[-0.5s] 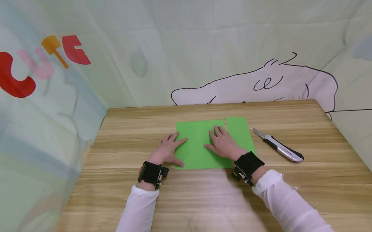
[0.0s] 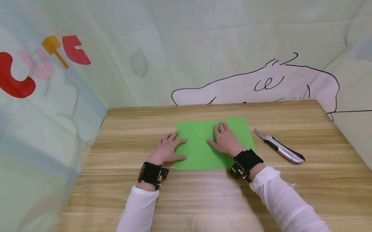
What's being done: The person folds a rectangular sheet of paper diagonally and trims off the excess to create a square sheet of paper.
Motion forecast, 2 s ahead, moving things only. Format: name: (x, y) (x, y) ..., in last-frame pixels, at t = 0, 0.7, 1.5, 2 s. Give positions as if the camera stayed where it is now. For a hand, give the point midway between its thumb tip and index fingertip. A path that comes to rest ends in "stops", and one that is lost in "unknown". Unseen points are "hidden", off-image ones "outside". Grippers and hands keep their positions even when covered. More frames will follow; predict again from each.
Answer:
right hand: (214, 133) (217, 145) (217, 142) unknown

